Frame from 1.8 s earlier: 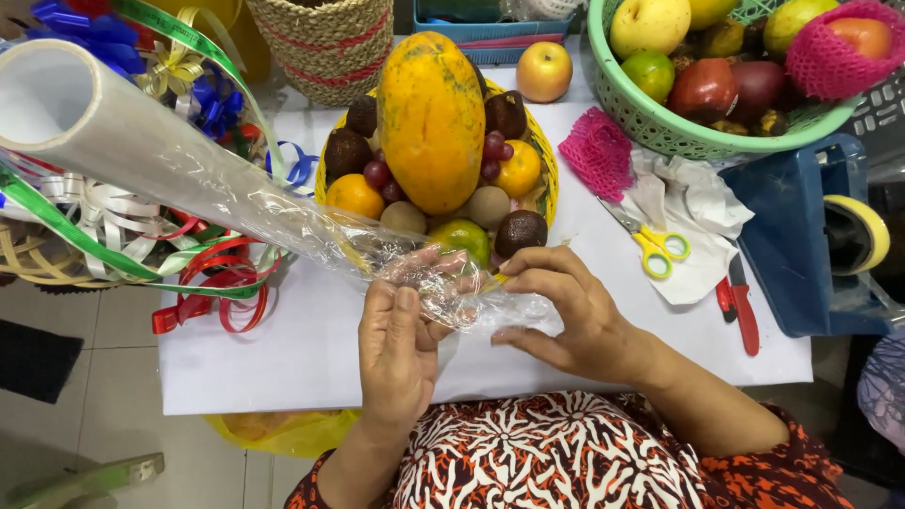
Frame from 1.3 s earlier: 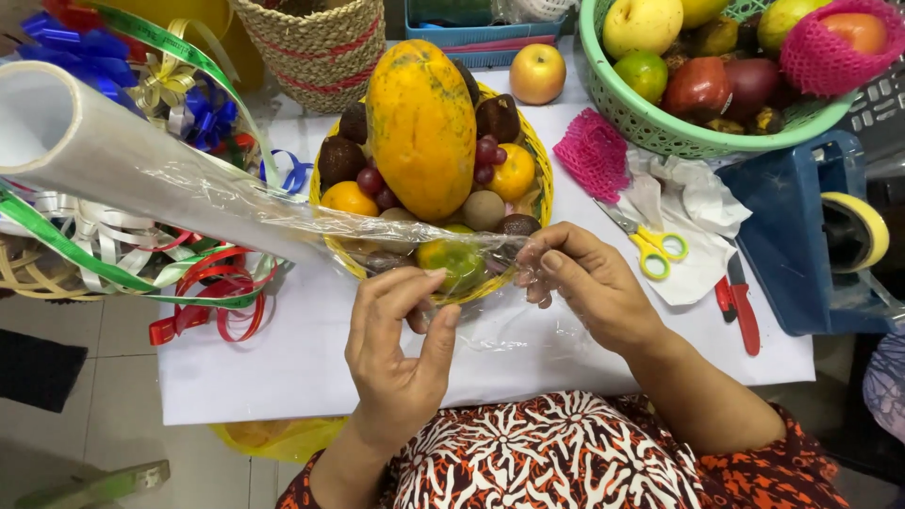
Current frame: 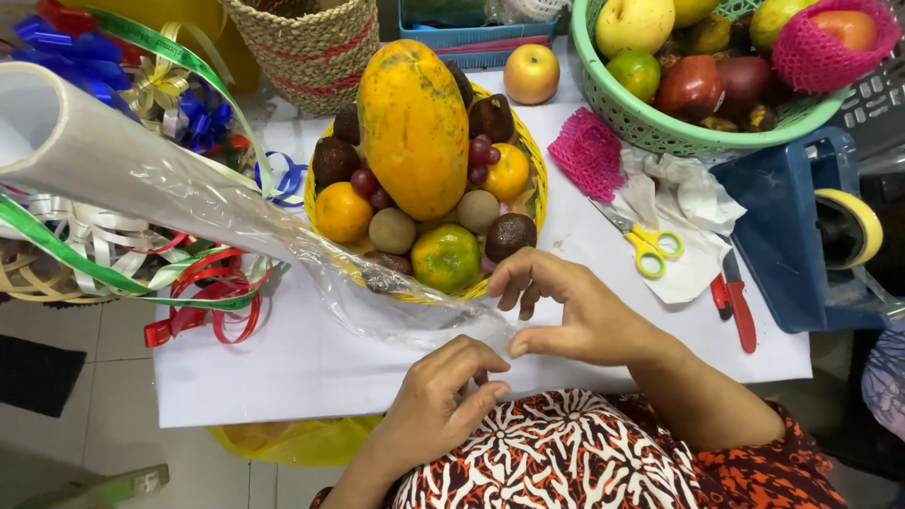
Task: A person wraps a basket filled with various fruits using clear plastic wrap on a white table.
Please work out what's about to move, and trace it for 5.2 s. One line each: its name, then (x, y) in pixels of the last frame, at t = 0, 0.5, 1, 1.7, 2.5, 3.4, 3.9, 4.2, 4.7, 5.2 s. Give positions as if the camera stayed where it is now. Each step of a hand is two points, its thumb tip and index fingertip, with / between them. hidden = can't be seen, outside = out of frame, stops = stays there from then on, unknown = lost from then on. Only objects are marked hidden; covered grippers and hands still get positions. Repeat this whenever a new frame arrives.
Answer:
clear plastic wrap: (403, 304) (408, 275) (410, 268) (405, 254) (393, 265) (393, 244) (388, 233) (379, 270) (368, 289) (375, 297)
left hand: (505, 385)/(504, 373) (515, 373)/(539, 343) (442, 327)/(479, 302) (477, 280)/(482, 268) (494, 275)/(486, 251) (511, 229)/(514, 203) (510, 251)/(518, 233) (489, 293)/(498, 280) (465, 331)/(447, 296) (460, 337)/(445, 330)
right hand: (509, 333)/(495, 289) (525, 287)/(522, 280) (537, 285)/(534, 278) (533, 254)/(533, 248) (506, 273)/(505, 264) (523, 216)/(527, 221) (527, 168)/(524, 170) (570, 184)/(566, 181) (547, 415)/(530, 386) (519, 471)/(498, 437)

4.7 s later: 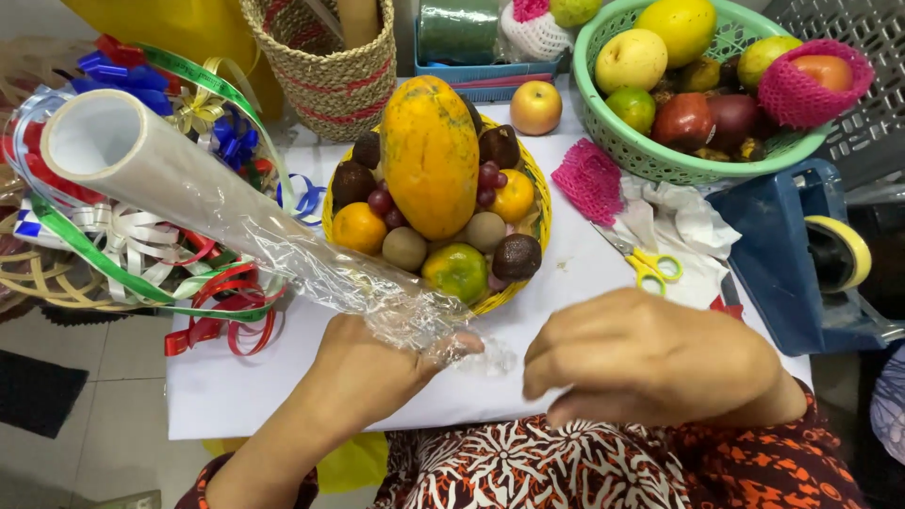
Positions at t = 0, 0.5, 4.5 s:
clear plastic wrap: (385, 300) (391, 307) (410, 265)
left hand: (473, 344)/(455, 312) (467, 351)/(453, 344) (576, 447)/(581, 419)
right hand: (551, 415)/(535, 390) (525, 474)/(504, 442) (791, 349)/(754, 284)

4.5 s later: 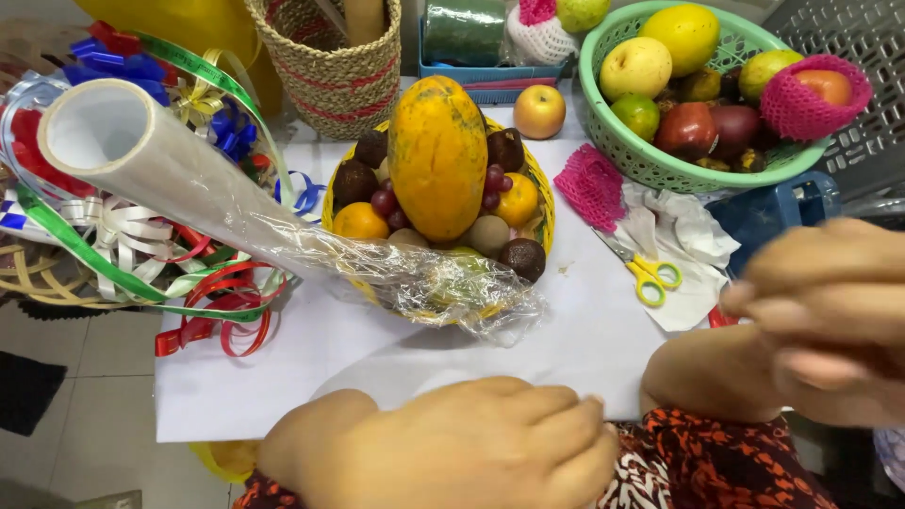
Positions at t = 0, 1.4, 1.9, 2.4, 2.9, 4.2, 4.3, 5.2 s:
clear plastic wrap: (417, 280) (438, 207) (438, 207) (454, 201) (451, 202) (435, 200) (434, 198) (447, 211)
left hand: (585, 469)/(589, 441) (346, 184)/(392, 130) (341, 165)/(387, 116) (402, 176)/(406, 137) (395, 166)/(406, 134) (505, 249)/(493, 237) (503, 257)/(480, 247) (374, 170)/(368, 173)
right hand: (800, 376)/(765, 310) (536, 141)/(535, 140) (495, 184)/(506, 143) (510, 149)/(513, 142) (507, 199)/(513, 148) (536, 170)/(544, 173) (537, 172)/(548, 175) (528, 178)/(533, 155)

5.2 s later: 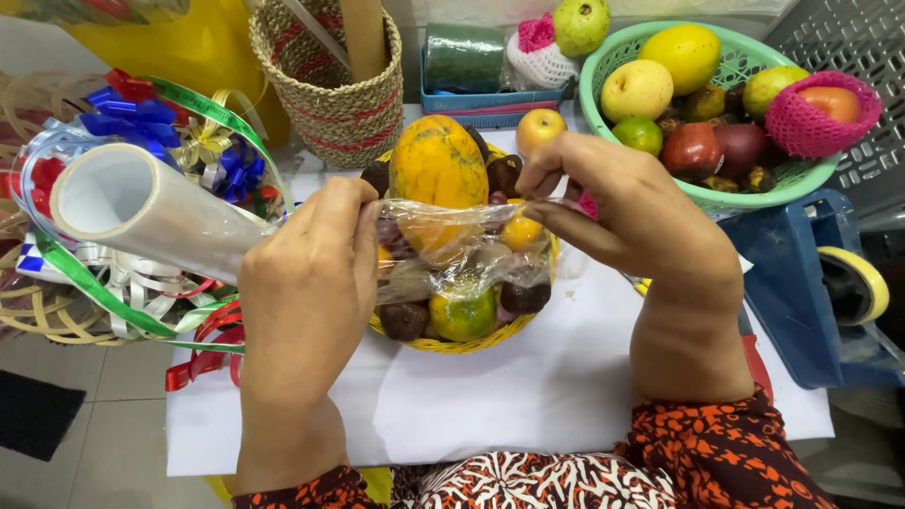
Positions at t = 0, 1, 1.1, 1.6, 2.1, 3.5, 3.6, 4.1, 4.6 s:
clear plastic wrap: (445, 243) (429, 243) (432, 245) (436, 255) (435, 250) (430, 270) (427, 270) (442, 258) (463, 251)
left hand: (372, 207)/(366, 211) (359, 201)/(352, 217) (351, 203)/(354, 210) (362, 196)/(356, 206) (358, 198)/(353, 211) (357, 192)/(355, 196) (359, 193)/(352, 199) (370, 202)/(358, 215) (406, 204)/(358, 168)
right hand: (525, 210)/(530, 187) (475, 298)/(486, 310) (478, 301)/(490, 320) (486, 326)/(491, 331) (423, 316)/(426, 321) (436, 356)/(445, 340) (476, 311)/(494, 285) (541, 244)/(542, 230) (616, 243)/(603, 234)

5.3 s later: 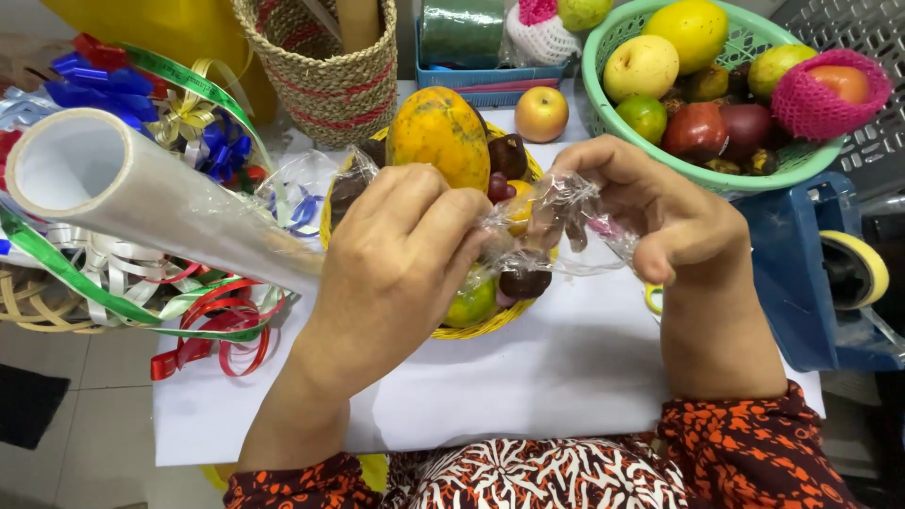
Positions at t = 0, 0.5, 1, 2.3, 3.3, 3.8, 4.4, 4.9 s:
clear plastic wrap: (502, 233) (504, 228) (494, 222) (499, 232) (499, 235) (494, 241) (481, 238) (488, 247)
left hand: (489, 218)/(473, 211) (491, 233)/(478, 196) (457, 237)/(448, 204) (457, 195)/(464, 175) (443, 196)/(451, 180) (448, 198)/(454, 180) (427, 190)/(439, 178) (450, 197)/(455, 181)
right hand: (657, 278)/(556, 177) (571, 257)/(556, 251) (590, 242)/(589, 226) (499, 305)/(494, 279) (511, 334)/(486, 272) (477, 334)/(475, 303) (463, 316)/(466, 315) (458, 371)/(449, 311)

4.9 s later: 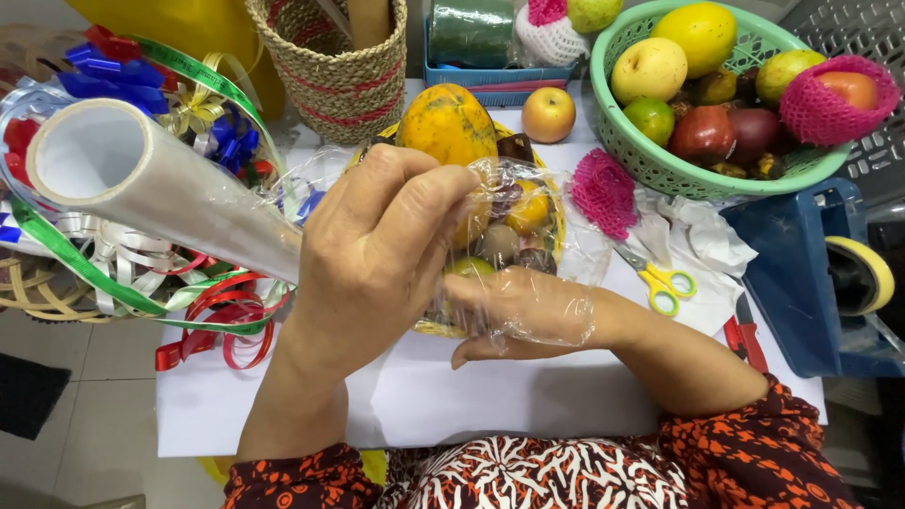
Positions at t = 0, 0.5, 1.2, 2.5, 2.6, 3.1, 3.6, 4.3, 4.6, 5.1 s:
clear plastic wrap: (495, 243) (500, 254) (506, 243) (524, 250) (519, 252) (515, 247) (504, 229) (493, 237) (493, 240) (482, 236)
left hand: (459, 191)/(465, 175) (483, 208)/(485, 196) (487, 222)/(508, 190) (528, 213)/(521, 212) (517, 206)/(514, 206) (518, 204)/(518, 197) (528, 229)/(515, 163) (471, 206)/(456, 214) (484, 212)/(458, 217) (447, 205)/(457, 179)
right hand: (461, 368)/(453, 307) (470, 371)/(432, 351) (627, 218)/(571, 229) (542, 266)/(557, 269) (541, 266)/(551, 267) (559, 256)/(558, 256) (547, 220)/(541, 223) (581, 247)/(556, 154) (537, 247)/(524, 154) (544, 209)/(511, 178)

